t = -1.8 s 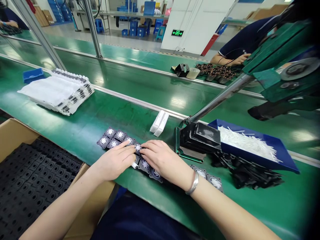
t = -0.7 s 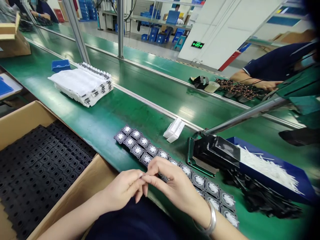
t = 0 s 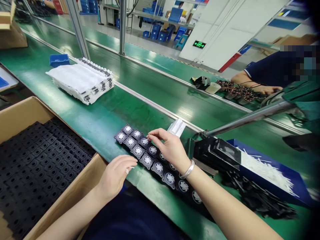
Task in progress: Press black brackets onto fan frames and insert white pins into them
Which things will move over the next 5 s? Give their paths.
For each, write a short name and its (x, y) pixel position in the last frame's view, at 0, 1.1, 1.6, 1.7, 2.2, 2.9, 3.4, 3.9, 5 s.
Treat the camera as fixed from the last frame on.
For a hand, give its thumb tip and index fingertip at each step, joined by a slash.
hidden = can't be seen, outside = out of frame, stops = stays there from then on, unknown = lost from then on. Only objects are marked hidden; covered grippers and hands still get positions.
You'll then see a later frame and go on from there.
bunch of white pins: (129, 169) (137, 174) (133, 167) (133, 165) (129, 157) (129, 159) (134, 158) (129, 152) (128, 155)
right hand: (151, 136)/(149, 136) (149, 156)/(145, 155) unknown

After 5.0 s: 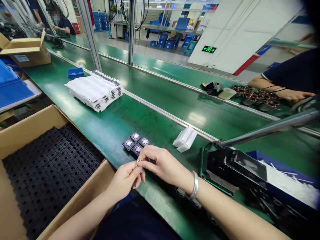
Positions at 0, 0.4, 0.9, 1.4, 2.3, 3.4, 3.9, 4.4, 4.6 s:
bunch of white pins: (137, 163) (129, 159) (131, 160) (132, 160) (116, 153) hidden hidden hidden hidden
left hand: (143, 163)/(143, 178) (134, 160)/(140, 161) (135, 161)/(141, 162) (136, 163)/(141, 166) (120, 155)/(123, 148) (130, 141)/(129, 136) (129, 144)/(132, 140) (129, 141)/(131, 139) (131, 143)/(133, 141)
right hand: (138, 161)/(142, 164) (142, 144)/(140, 145) (141, 144)/(138, 144) (139, 144)/(143, 140) (138, 129)/(136, 130) (154, 145)/(154, 147) (161, 155)/(161, 155) (189, 161)/(185, 160) (201, 167)/(196, 166)

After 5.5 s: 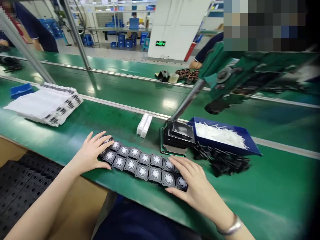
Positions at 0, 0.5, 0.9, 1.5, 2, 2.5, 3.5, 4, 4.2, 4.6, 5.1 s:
double row of black fan frames: (144, 166) (134, 159) (114, 148) (118, 153) stops
black fan frame with white swirl: hidden (181, 182) (157, 169) (165, 176) (165, 176) (165, 176) (165, 176) (165, 176) (165, 176) (165, 176) (168, 179)
black fan frame with white swirl: hidden (179, 166) (156, 155) (166, 161) stops
black fan frame with white swirl: hidden (168, 179) (144, 166) (149, 168) (153, 169) stops
black plastic bracket: hidden hidden hidden (240, 179) (214, 181) (210, 180) (208, 184) (201, 184) (199, 185) (193, 185) (198, 184)
left hand: (111, 167)/(114, 142) (139, 179)/(143, 152) (118, 160)/(129, 143) (177, 168)/(187, 142) (184, 146)/(199, 124) (190, 143)/(199, 123) (202, 144)/(204, 125) unknown
right hand: (167, 187)/(169, 160) (176, 190)/(181, 163) (151, 181)/(160, 154) (237, 176)/(234, 170) (221, 177)/(209, 175) (214, 178)/(207, 174) (218, 182)/(211, 181) unknown

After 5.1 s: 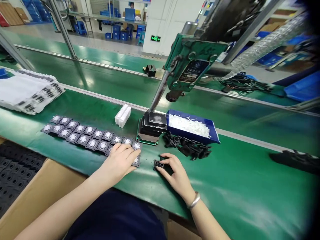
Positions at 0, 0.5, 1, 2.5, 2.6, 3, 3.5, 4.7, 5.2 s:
black fan frame with white swirl: (135, 161) (149, 175) (146, 174) (155, 114) (156, 113) (153, 112) (152, 121) (269, 186) (269, 186)
black plastic bracket: (159, 165) (163, 166) (148, 178) (158, 111) (159, 110) (155, 108) (154, 116) (285, 187) (285, 187)
black plastic bracket: hidden hidden hidden hidden hidden hidden hidden (174, 137) (167, 147)
left hand: (136, 166)/(141, 152) (152, 182)/(152, 161) (152, 180)/(151, 160) (168, 115)/(163, 105) (167, 115)/(162, 104) (166, 115)/(161, 104) (168, 125)/(164, 114) (166, 106)/(163, 86) unknown
right hand: (159, 167)/(161, 164) (167, 164)/(170, 164) (153, 174)/(154, 171) unknown

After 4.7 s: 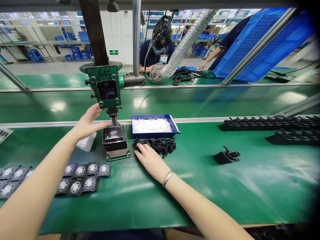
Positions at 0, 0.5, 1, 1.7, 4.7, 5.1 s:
black fan frame with white swirl: (223, 159) (223, 159) (223, 159) (223, 159) (118, 127) (119, 140)
black fan frame with white swirl: (104, 169) (104, 169) (104, 169) (125, 188) hidden hidden
black plastic bracket: (138, 146) (137, 161) (135, 168) (142, 173) (112, 125) (116, 138)
metal press lever with red knob: (137, 33) hidden hidden hidden hidden (136, 5)
right hand: (140, 156)/(135, 153) (133, 163)/(132, 160) (132, 170)/(133, 166) (136, 175)/(140, 173) unknown

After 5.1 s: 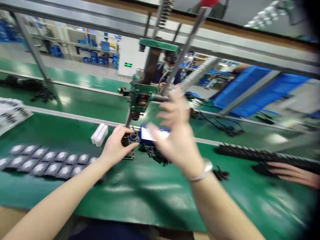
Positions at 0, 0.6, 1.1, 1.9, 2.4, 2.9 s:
black fan frame with white swirl: (131, 140) (198, 175) (230, 175) stops
black fan frame with white swirl: (100, 173) (100, 173) (100, 173) (117, 183) (128, 189) (127, 189)
black plastic bracket: (134, 137) (200, 171) (233, 172) stops
black plastic bracket: hidden hidden hidden (148, 181) (146, 177) (133, 184)
left hand: (136, 141)/(133, 134) (156, 187)/(165, 181) (122, 183)/(129, 166) unknown
right hand: (147, 126)/(168, 92) (196, 169)/(204, 171) (194, 161)/(196, 155) (148, 182)/(148, 175) (140, 181)/(143, 175) (132, 189)/(134, 184)

